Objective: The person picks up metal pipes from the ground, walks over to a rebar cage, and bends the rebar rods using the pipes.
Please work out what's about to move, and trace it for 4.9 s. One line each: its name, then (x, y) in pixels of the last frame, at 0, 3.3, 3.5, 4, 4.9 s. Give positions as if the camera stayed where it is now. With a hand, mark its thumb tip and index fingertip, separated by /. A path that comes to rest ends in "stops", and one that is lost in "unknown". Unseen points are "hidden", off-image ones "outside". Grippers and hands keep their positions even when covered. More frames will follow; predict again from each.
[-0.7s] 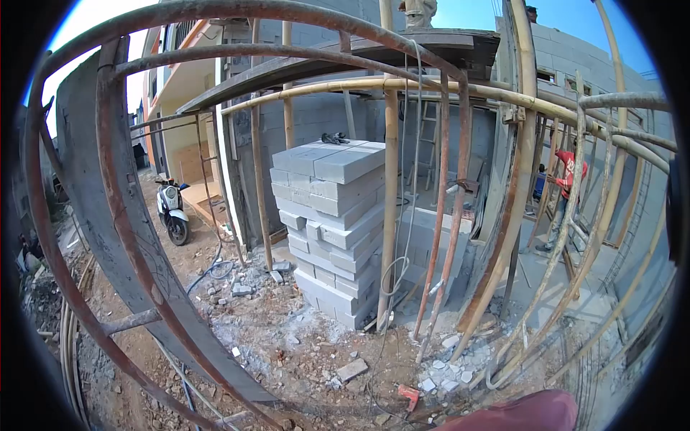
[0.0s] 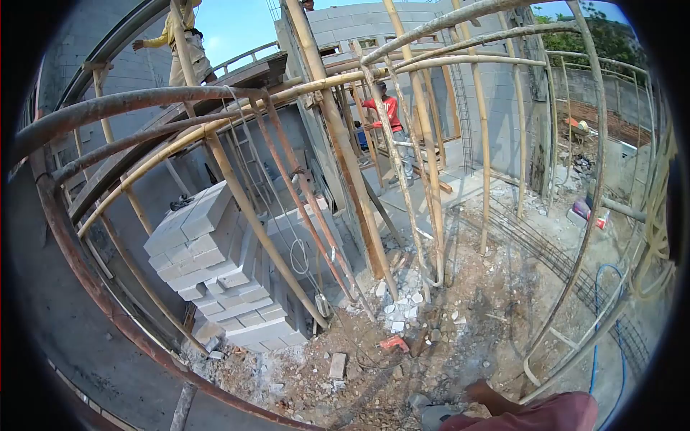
right hand: (464, 388)/(462, 389) outside/(551, 429) outside/(506, 428) outside outside

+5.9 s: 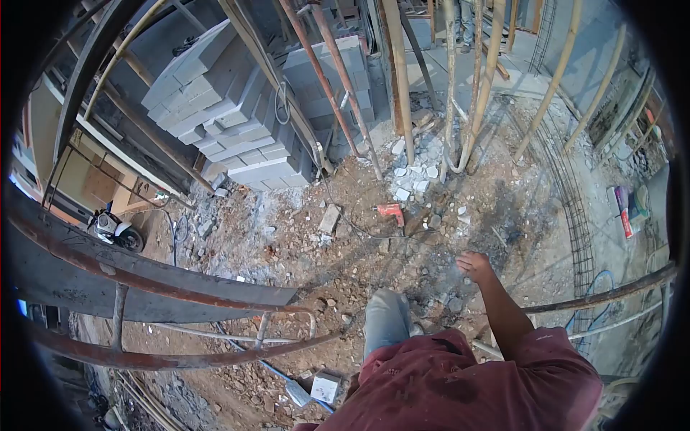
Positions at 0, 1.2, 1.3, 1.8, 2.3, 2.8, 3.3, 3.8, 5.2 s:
left hand: (353, 370)/(356, 368) (339, 177)/(341, 179) (339, 163)/(342, 166) (333, 151)/(334, 155) (329, 148)/(329, 154) (294, 117)/(280, 127) (215, 245)/(207, 256) (193, 232)/(192, 263) unknown
right hand: (469, 251)/(462, 250) (344, 14)/(344, 17) (343, 17)/(344, 20) (337, 20)/(337, 22) outside outside (270, 103)/(263, 106) (278, 153)/(283, 150) unknown

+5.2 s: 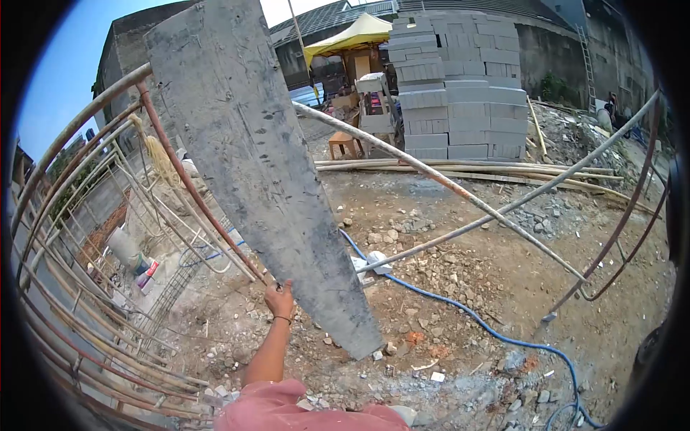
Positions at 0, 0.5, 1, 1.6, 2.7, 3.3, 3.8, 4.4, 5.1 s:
rusty rebar bending bar: outside outside outside outside outside (588, 412) (627, 331) (640, 270) hidden
shiny chrome pipe tool: outside outside outside outside outside (592, 414) (613, 383) (642, 261) hidden

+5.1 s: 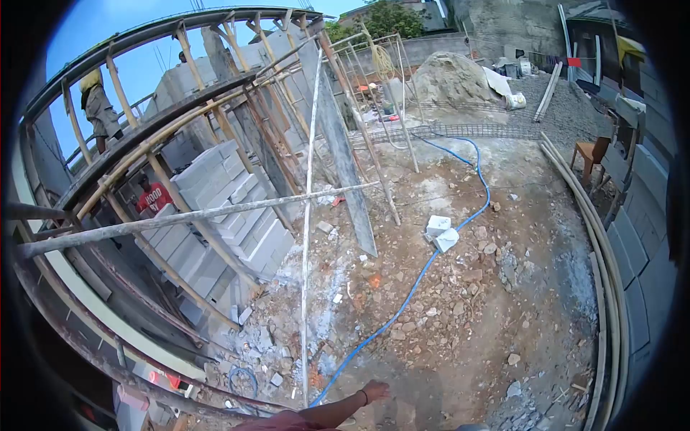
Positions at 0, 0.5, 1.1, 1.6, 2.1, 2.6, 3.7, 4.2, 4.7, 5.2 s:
rusty rebar bending bar: hidden hidden (582, 232) (562, 157) (540, 111) (547, 111) (591, 98) (609, 114) (608, 131) (602, 136)
shiny chrome pipe tool: hidden hidden (585, 228) (564, 154) (544, 110) (565, 109) (600, 118) (620, 122) (621, 139) (613, 148)
long rebar cage: hidden hidden (552, 137) (552, 137) (552, 137) (552, 137) (552, 137) (552, 137) (552, 137) (578, 131)
left hand: (387, 382)/(388, 384) (439, 346)/(436, 352) (493, 176)/(492, 181) (526, 142)/(528, 148) (540, 111)/(545, 115) (543, 107)/(545, 106) (592, 95)/(593, 97) (609, 114)/(609, 114) (609, 133)/(608, 132) (603, 137)/(603, 137)
right hand: (480, 394)/(476, 398) (547, 275)/(547, 280) (578, 227)/(578, 227) (559, 153)/(559, 154) (543, 109)/(543, 111) (562, 108)/(562, 109) (599, 118)/(599, 118) (619, 121)/(620, 121) (620, 138)/(620, 139) (613, 148)/(613, 147)

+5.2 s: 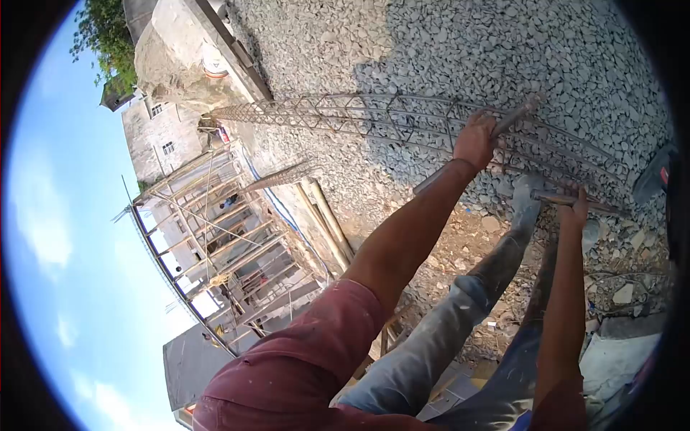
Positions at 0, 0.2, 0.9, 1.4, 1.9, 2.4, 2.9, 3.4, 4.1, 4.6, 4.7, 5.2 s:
rusty rebar bending bar: (474, 149) (454, 176) (451, 233) (480, 190) (472, 181) (485, 144) (483, 240) (470, 219) stops
shiny chrome pipe tool: (577, 203) (571, 273) (590, 254) (603, 222) (597, 303) (465, 373) (455, 343) (448, 271) (485, 216) (469, 213) (467, 216) (457, 229)
long rebar cage: (340, 113) (326, 129) (341, 149) (394, 148) (366, 140) (344, 136) (344, 136) (344, 136) (360, 135) (369, 140) (369, 140) (360, 125)
left hand: (500, 138)/(494, 124) (473, 184)/(469, 172) (459, 251)/(457, 232) (499, 214)/(489, 202) (494, 217)/(480, 204) (515, 230)/(498, 210) (461, 283)/(475, 256) (348, 221)/(342, 199) (360, 165)/(362, 146) (360, 176)/(360, 153) (358, 188)/(360, 170) (402, 135)/(408, 133)
right hand: (582, 187)/(578, 189) (573, 248)/(569, 247) (603, 226)/(598, 218) (606, 202)/(603, 200) (580, 331)/(583, 340) (453, 370)/(447, 377) (439, 350)/(439, 351) (442, 297)/(451, 299) (476, 233)/(483, 238) (454, 233)/(463, 236) (449, 237)/(464, 234) (438, 256)/(449, 245)

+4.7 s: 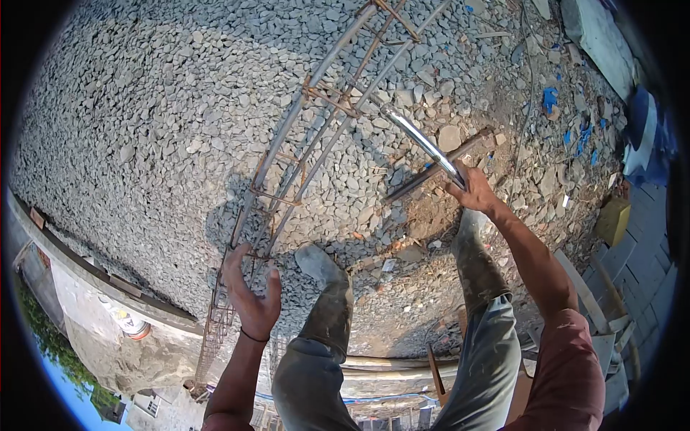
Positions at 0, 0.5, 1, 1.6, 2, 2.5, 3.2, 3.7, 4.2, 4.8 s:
shiny chrome pipe tool: (424, 144) (435, 157) (434, 161) (447, 204) (422, 222) (409, 199) (416, 190) (406, 221) (386, 236) (374, 234)
long rebar cage: (257, 226) (249, 237) (257, 198) (251, 196) (244, 199) (240, 191) (240, 192) (242, 195) (243, 191) (237, 200)
left hand: (288, 269)/(257, 242) (281, 187)/(277, 170) (274, 190)/(283, 171) (273, 212)/(281, 177) (260, 213)/(269, 179) (258, 214)/(263, 168) (256, 212)/(264, 163) (258, 215)/(266, 166) (256, 213)/(262, 169) (251, 218)/(262, 187)
right hand: (445, 182)/(449, 163) (467, 203)/(457, 186) (460, 212)/(469, 211) (468, 259)/(474, 251) (438, 278)/(447, 274) (436, 247)/(442, 247) (447, 233)/(455, 237) (429, 260)/(439, 268) (398, 279)/(406, 284) (388, 278)/(397, 281)

